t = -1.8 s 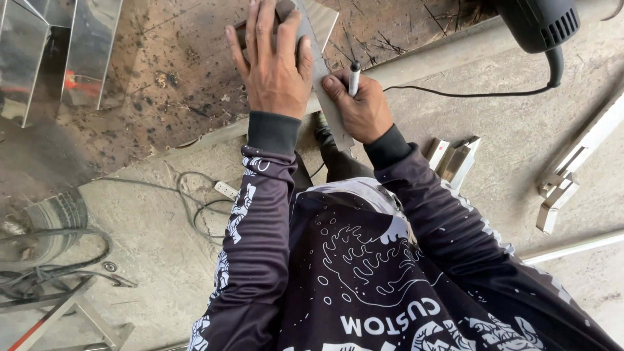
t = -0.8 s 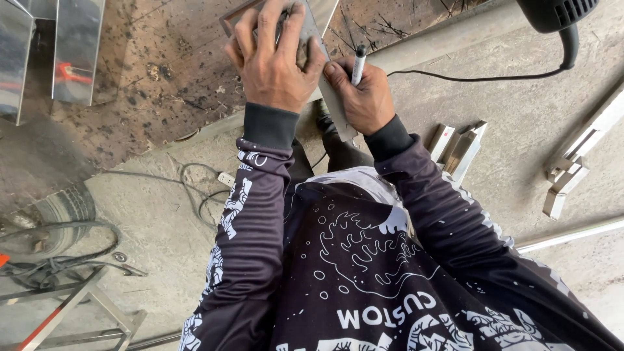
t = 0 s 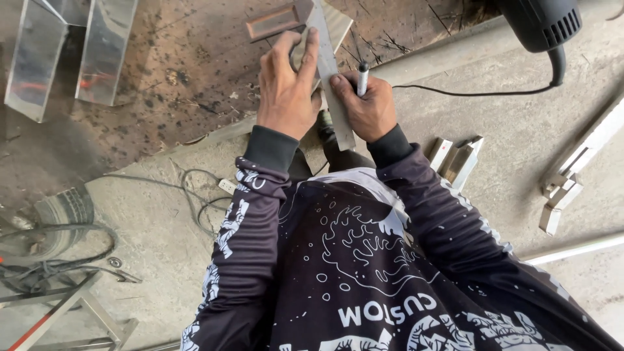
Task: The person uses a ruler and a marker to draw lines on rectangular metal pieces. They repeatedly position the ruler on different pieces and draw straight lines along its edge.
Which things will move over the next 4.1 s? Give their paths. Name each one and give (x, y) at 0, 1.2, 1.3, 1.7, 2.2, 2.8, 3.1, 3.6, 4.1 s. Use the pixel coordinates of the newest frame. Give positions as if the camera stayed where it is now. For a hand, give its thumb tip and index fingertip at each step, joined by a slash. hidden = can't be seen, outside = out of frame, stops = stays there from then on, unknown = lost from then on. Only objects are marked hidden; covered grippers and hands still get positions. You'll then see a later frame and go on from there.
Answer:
white marker pen: (363, 80) (365, 84) (366, 84) (368, 82) (365, 84) (382, 62) (373, 62) (360, 70) (354, 70)
left hand: (322, 96)/(312, 31) (321, 88)/(315, 34) (322, 89)/(315, 37) (319, 92)/(318, 37) (317, 92)/(318, 36) (318, 91)/(319, 35) (319, 92)/(319, 35) (319, 84)/(308, 26) (310, 73)/(301, 25)
right hand: (335, 81)/(331, 88) (336, 84)/(332, 94) (337, 84)/(334, 97) (338, 85)/(337, 96) (337, 86)/(337, 100) (358, 59)/(349, 76) (349, 65)/(344, 73) (336, 76)/(338, 82) (334, 77)/(341, 88)

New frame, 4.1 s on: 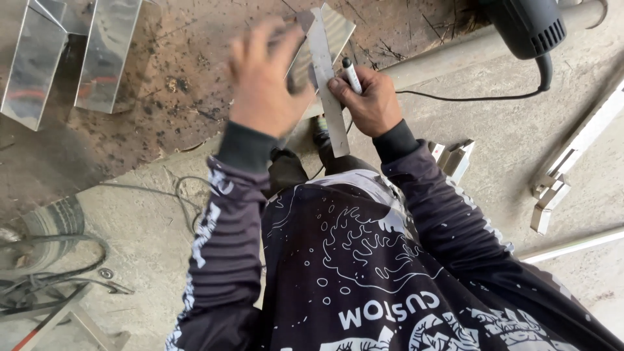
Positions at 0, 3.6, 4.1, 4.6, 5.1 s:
white marker pen: (352, 76) (369, 44) (367, 45) (368, 43) (394, 32)
right hand: (332, 83)/(340, 94) (349, 48)/(342, 50) (350, 49)/(343, 53) (350, 47)/(344, 54) (369, 11)/(366, 12)

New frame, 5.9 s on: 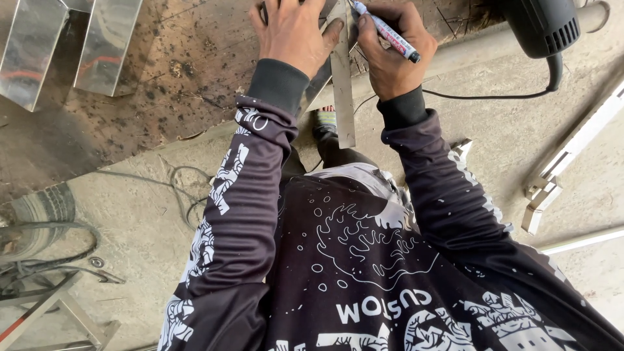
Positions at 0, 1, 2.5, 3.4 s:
steel try square ruler with brown handle: (340, 57) hidden (229, 5) (229, 5)
white marker pen: (388, 34) (407, 98) (454, 99) outside
angle-cut rectangular metal piece: (320, 76) (320, 76) (320, 76) (309, 42)
teal and black angle grinder: (542, 24) (542, 24) (542, 24) outside
right hand: (366, 15)/(368, 10) (389, 81)/(392, 89) (489, 90)/(475, 92) (497, 34)/(507, 15)

